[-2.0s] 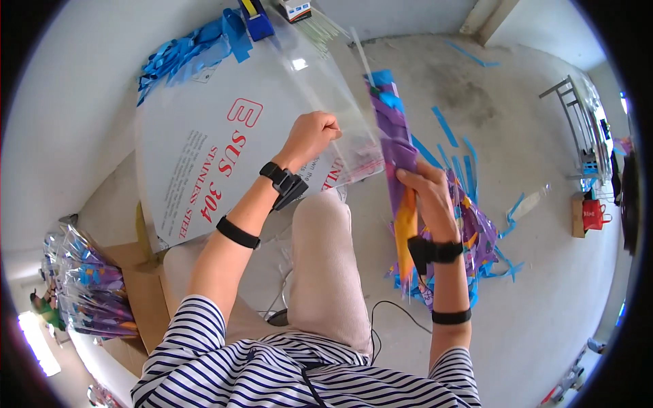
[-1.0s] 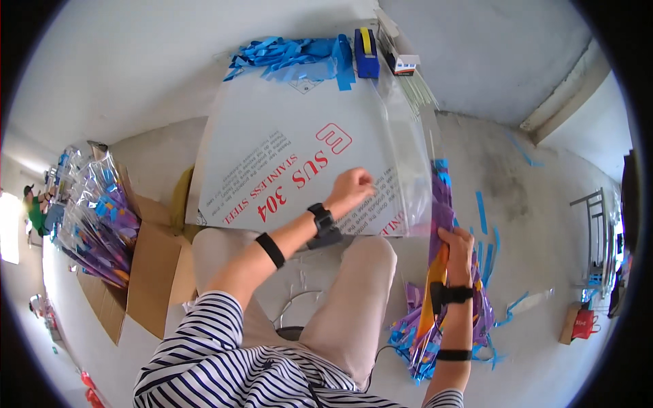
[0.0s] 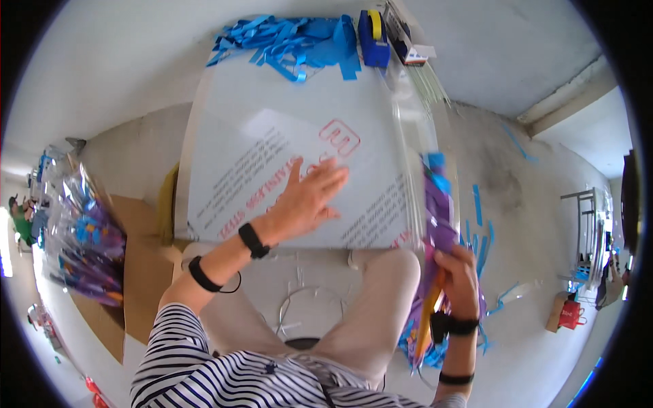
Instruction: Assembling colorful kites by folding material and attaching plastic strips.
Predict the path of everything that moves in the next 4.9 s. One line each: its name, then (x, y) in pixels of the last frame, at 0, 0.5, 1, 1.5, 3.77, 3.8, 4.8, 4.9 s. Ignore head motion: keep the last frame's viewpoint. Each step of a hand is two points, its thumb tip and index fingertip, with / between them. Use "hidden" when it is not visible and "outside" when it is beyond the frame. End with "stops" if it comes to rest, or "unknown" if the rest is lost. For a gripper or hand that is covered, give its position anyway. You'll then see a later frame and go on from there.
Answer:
folded purple and orange kite: (439, 255) (372, 288) (363, 322) (352, 335) (381, 358) (381, 359) (376, 362) (376, 362)
clear plastic sleeve: (291, 143) (261, 275) (288, 296) (296, 299) (292, 294) (297, 291) stops
left hand: (331, 211)/(343, 176) (319, 321)/(331, 302) (330, 336)/(338, 321) (329, 301)/(352, 305) (288, 288)/(301, 250) (290, 288)/(302, 252) (314, 298)/(329, 279) (313, 297)/(327, 280)
right hand: (437, 257)/(437, 252) (360, 271)/(362, 274) (359, 310)/(351, 296) (348, 336)/(344, 324) (376, 358)/(376, 350) (377, 358)/(376, 351) (371, 362)/(366, 348) (371, 361)/(366, 347)

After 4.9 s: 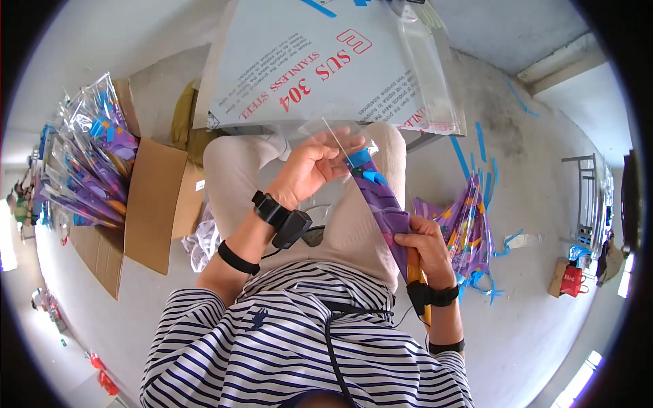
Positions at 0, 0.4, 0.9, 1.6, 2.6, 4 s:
folded purple and orange kite: (402, 240) (392, 238) (393, 236) (406, 245) (407, 243) (404, 219)
clear plastic sleeve: (321, 138) (317, 131) (316, 138) (327, 151) (312, 149) (317, 136)
left hand: (337, 145)/(350, 133) (353, 168)/(356, 145) (336, 145)/(359, 149) (344, 157)/(372, 171) (321, 157)/(341, 172) (346, 145)/(365, 144)
right hand: (397, 237)/(390, 222) (387, 235)/(380, 223) (387, 226)/(384, 228) (404, 241)/(401, 240) (405, 240)/(405, 239) (401, 217)/(398, 215)

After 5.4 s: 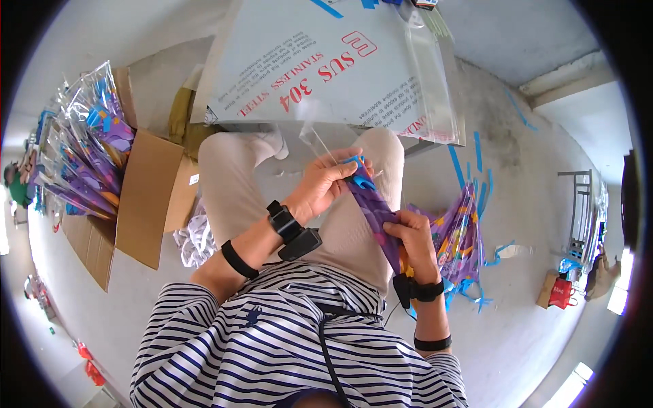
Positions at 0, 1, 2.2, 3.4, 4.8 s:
folded purple and orange kite: (391, 233) (377, 233) (397, 208) (372, 212) (377, 210)
clear plastic sleeve: (319, 133) (324, 145) (322, 71) (308, 99) (329, 95)
left hand: (353, 165)/(359, 150) (362, 182)/(363, 169) outside (352, 148)/(353, 140) (346, 166)/(351, 158)
right hand: (386, 226)/(382, 223) (372, 222)/(377, 178) (399, 208)/(395, 165) (366, 191)/(366, 154) (368, 184)/(374, 148)

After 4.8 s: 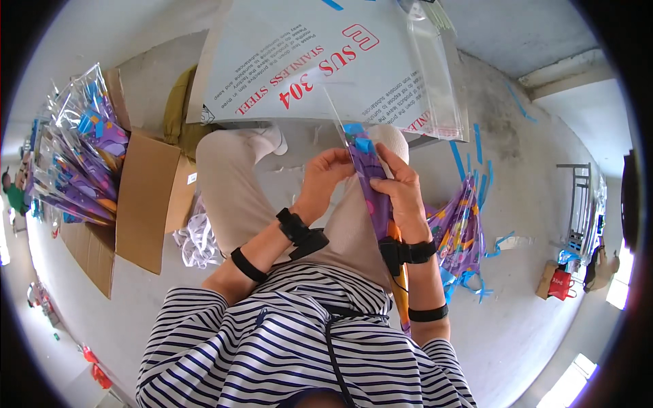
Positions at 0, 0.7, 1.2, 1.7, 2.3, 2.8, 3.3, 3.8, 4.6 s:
folded purple and orange kite: (383, 209) (381, 215) (369, 208) (369, 207) (370, 208) (370, 208) (368, 205) (365, 200) (359, 200)
clear plastic sleeve: (332, 92) (323, 102) (300, 88) (302, 90) (309, 91) (308, 92) stops
left hand: (351, 165)/(355, 157) (337, 171)/(340, 169) (331, 131)/(345, 131) (340, 144)/(351, 139) (345, 170)/(354, 150) (342, 172)/(354, 158) (342, 179)/(357, 161) (346, 187)/(361, 163) (341, 142)/(346, 137)
right hand: (374, 184)/(378, 146) (372, 189)/(371, 152) (359, 191)/(354, 151) (361, 187)/(353, 154) (362, 185)/(356, 152) (361, 186)/(355, 150) (362, 179)/(359, 149) (361, 173)/(367, 151) (354, 175)/(362, 158)

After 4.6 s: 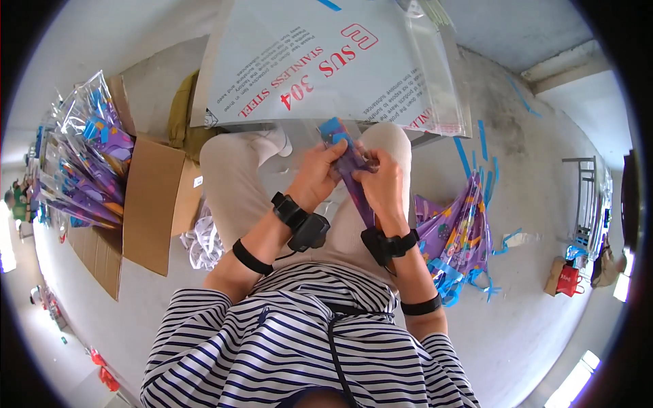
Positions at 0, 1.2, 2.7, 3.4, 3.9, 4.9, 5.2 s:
folded purple and orange kite: (362, 199) (354, 178) (306, 94) (284, 65) (281, 65) (271, 48) (273, 40)
clear plastic sleeve: (309, 97) (313, 106) (297, 83) (280, 60) (279, 62) (274, 52) (276, 45)
left hand: (343, 142)/(348, 136) (337, 132)/(342, 124) (335, 136)/(339, 130) (328, 129)/(337, 134) (324, 158)/(326, 159) (318, 128)/(313, 122) (315, 112)/(307, 107)
right hand: (357, 174)/(365, 156) (371, 189)/(374, 187) (375, 202)/(371, 208) (342, 158)/(341, 167) (331, 156)/(328, 164) (342, 126)/(343, 133) (338, 101)/(338, 103)

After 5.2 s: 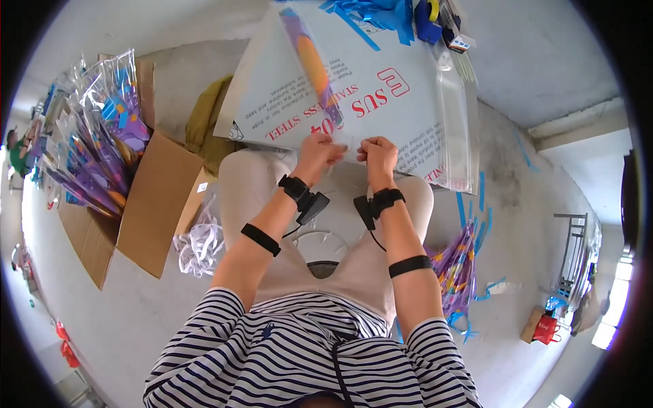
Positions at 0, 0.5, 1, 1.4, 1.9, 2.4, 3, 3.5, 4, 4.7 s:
left hand: (340, 148)/(333, 141) (332, 141)/(344, 124) unknown
right hand: (363, 141)/(362, 143) (369, 140)/(363, 122) (364, 137)/(360, 131) (368, 140)/(364, 138) (349, 147)/(343, 144) (348, 148)/(342, 145) (366, 147)/(360, 142) (368, 148)/(365, 147) (364, 158)/(364, 159) (350, 197)/(349, 198)

